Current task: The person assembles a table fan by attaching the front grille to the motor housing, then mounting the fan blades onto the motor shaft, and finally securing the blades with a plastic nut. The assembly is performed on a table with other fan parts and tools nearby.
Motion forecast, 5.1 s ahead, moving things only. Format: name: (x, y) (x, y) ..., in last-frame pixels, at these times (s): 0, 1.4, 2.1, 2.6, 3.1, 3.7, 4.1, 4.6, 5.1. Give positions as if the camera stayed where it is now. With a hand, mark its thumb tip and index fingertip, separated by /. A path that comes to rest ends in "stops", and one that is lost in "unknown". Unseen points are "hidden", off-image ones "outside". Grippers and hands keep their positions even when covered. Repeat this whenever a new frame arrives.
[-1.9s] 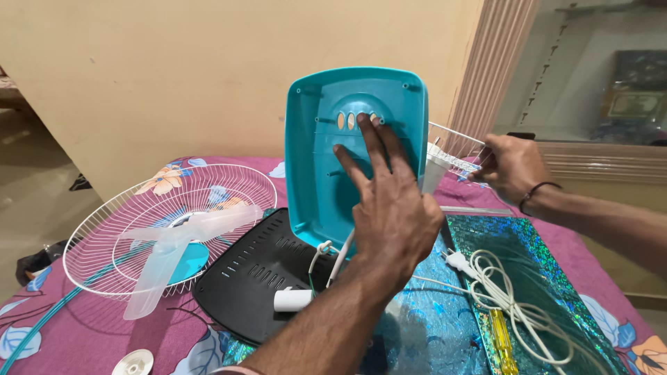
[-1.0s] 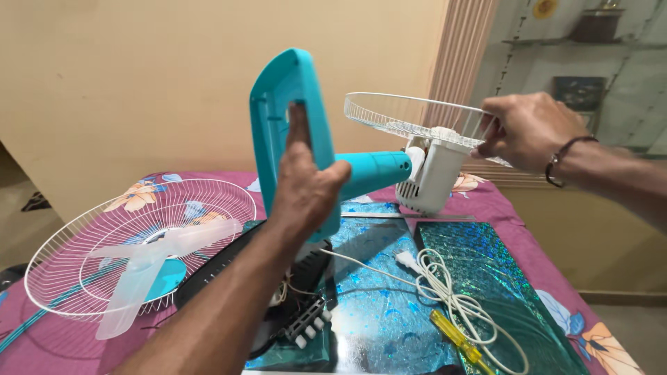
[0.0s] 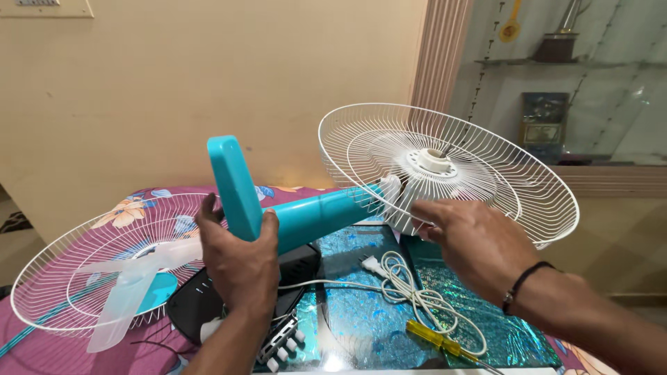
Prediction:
bundled white power cord with plug: (413, 292) (413, 292) (413, 292) (413, 292) (413, 292) (413, 292) (413, 292) (425, 294) (425, 282)
switch assembly with white push buttons: (280, 344) (280, 344) (211, 363) (243, 351) (218, 346) (206, 318) (198, 301) stops
left hand: (269, 208)/(207, 191) (267, 306)/(253, 280) (248, 299)/(266, 269) (271, 303)/(277, 261) (288, 300)/(269, 272) (232, 276)/(229, 254) (262, 297)/(249, 290) (388, 294)/(422, 272) (394, 285)/(397, 269)
right hand: (421, 227)/(410, 214) (458, 267)/(447, 219) (464, 268)/(458, 220) (437, 247)/(431, 208) (414, 259)/(425, 224) (402, 278)/(405, 236) (416, 257)/(424, 221) (427, 243)/(420, 211) (423, 241)/(424, 211)

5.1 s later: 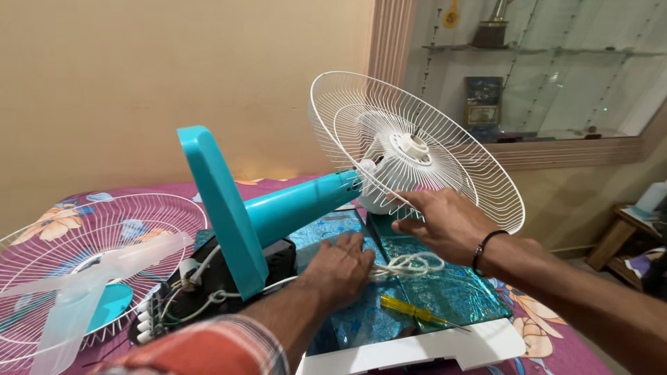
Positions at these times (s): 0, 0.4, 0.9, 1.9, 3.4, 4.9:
teal table fan body with white motor and rear grille: (344, 186) (342, 188) (326, 204) (319, 202) (311, 219) (311, 219)
bundled white power cord with plug: (394, 268) (374, 259) (212, 226) outside (343, 223) (329, 255)
left hand: (364, 273)/(366, 258) (345, 274)/(347, 260) (183, 270)/(184, 247) outside (358, 272)/(332, 210) (220, 363)/outside
right hand: (391, 227)/(389, 198) (392, 222)/(396, 196) (378, 262)/(382, 241) (356, 282)/(369, 243) (381, 217)/(362, 222) (335, 233)/(309, 246)

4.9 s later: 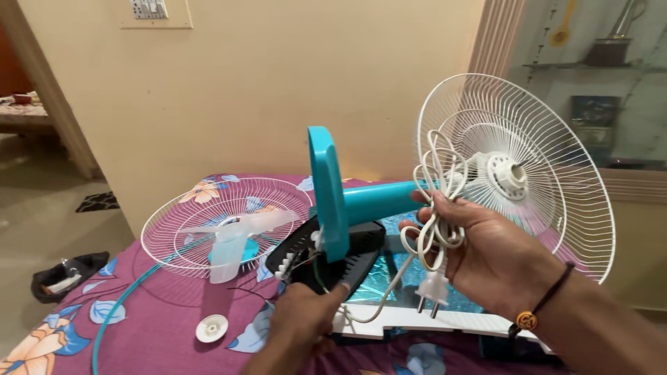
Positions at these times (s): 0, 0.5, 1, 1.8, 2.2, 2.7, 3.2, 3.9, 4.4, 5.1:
teal table fan body with white motor and rear grille: (412, 196) (412, 196) (412, 196) (412, 196) (412, 196) (412, 196) (412, 196) (412, 196) (445, 190) (435, 192)
bundled white power cord with plug: (440, 203) (318, 212) (241, 224) (178, 300) (190, 309) (197, 307) stops
left hand: (340, 287)/(327, 320) (275, 231)/(300, 245) (246, 225)/(254, 236) (191, 297)/(199, 305) (209, 309)/(215, 311) (206, 287)/(213, 276) (322, 190)/(328, 181) (422, 253)/(413, 235) (453, 203)/(409, 183) (451, 251)/(424, 230)
right hand: (441, 195)/(419, 204) (327, 218)/(319, 213) (271, 237)/(258, 230) (309, 279)/(306, 278) (290, 272)/(287, 265) (332, 283)/(332, 279) (484, 274)/(472, 273) (583, 264)/(589, 253) (590, 251)/(601, 225) (591, 254)/(594, 267)

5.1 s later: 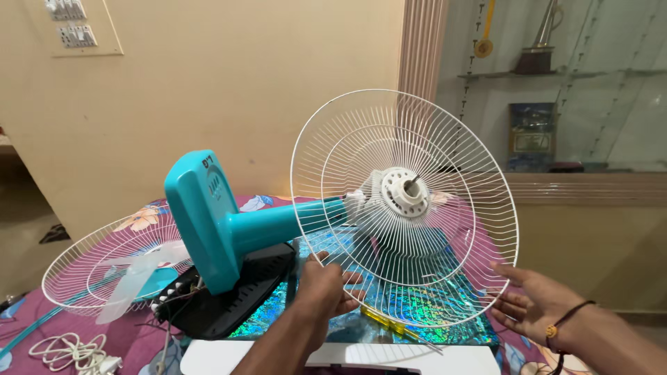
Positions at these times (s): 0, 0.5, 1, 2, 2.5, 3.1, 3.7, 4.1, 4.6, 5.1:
teal table fan body with white motor and rear grille: (331, 213) (335, 209) (338, 209) (331, 209) (329, 210) (347, 201) (336, 210) (339, 207) (337, 214) (339, 199)
left hand: (336, 275)/(322, 252) (277, 219)/(269, 201) (305, 224)/(293, 196) (295, 238)/(297, 211) (293, 236)/(303, 202) (300, 220)/(315, 194) (299, 219)/(303, 205) (308, 233)/(308, 212) (308, 231)/(307, 218) (305, 222)/(307, 209)
right hand: (495, 269)/(503, 281) (497, 293)/(490, 292) (500, 304)/(490, 298) (475, 260)/(475, 266) (478, 263)/(479, 267) (497, 290)/(495, 292) (471, 271)/(488, 278) (411, 178)/(428, 176) (408, 178)/(413, 198) (428, 170)/(427, 176)

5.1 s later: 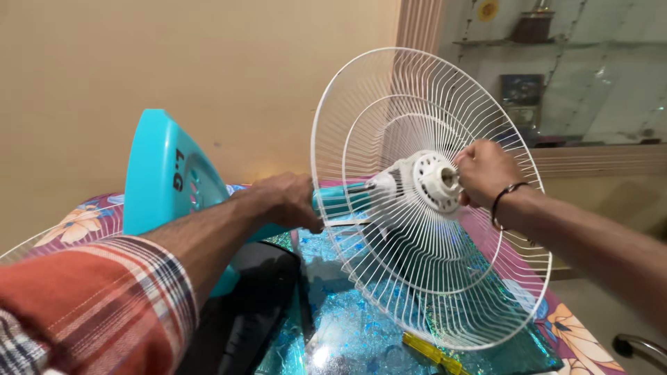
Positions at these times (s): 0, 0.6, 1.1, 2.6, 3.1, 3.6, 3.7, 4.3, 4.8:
teal table fan body with white motor and rear grille: (350, 198) (353, 198) (349, 216) (347, 213) (340, 217) (337, 214) (335, 219) (331, 225) (328, 219)
left hand: (313, 233)/(311, 213) (306, 229)/(302, 201) (324, 242)/(315, 208) (341, 233)/(323, 219) (323, 240)/(314, 225) (317, 242)/(310, 223) (317, 244)/(310, 223) (316, 250)/(306, 225) (314, 246)/(296, 228)
right hand: (464, 159)/(459, 166) (466, 176)/(465, 205) (448, 193)/(457, 217) (454, 188)/(459, 207) (449, 198)/(455, 221) (447, 179)/(465, 161) (454, 179)/(480, 147) (511, 257)/(517, 264) (538, 222)/(517, 239)

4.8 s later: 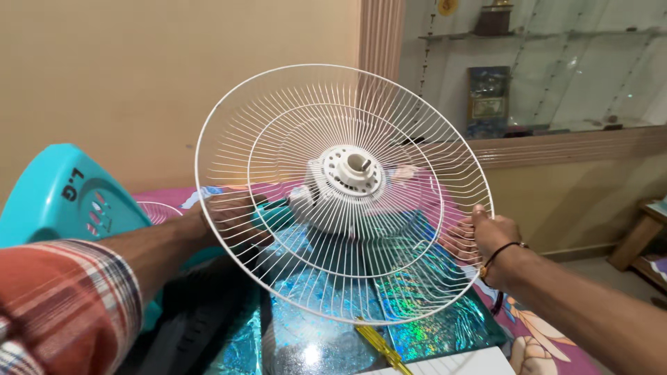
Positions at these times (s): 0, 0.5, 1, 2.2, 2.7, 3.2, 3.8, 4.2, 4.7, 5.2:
teal table fan body with white motor and rear grille: (277, 215) (288, 198) (310, 187) (277, 205) (279, 210) (282, 210) (294, 208) (304, 213) (304, 213) (298, 208)
left hand: (260, 241)/(246, 225) (276, 227)/(266, 201) (298, 215)/(288, 189) (280, 237)/(279, 195) (283, 242)/(273, 198) (283, 243)/(268, 220) (276, 241)/(300, 188) (282, 244)/(300, 200) (329, 224)/(297, 200) (325, 213)/(294, 190)
right hand: (480, 209)/(462, 226) (477, 199)/(467, 207) (486, 214)/(486, 218) (484, 110)/(461, 145) (341, 217)/(376, 210) (331, 220)/(347, 217) (348, 217)/(368, 204) (357, 214)/(366, 190) (345, 210)/(361, 193) (344, 211)/(359, 186)

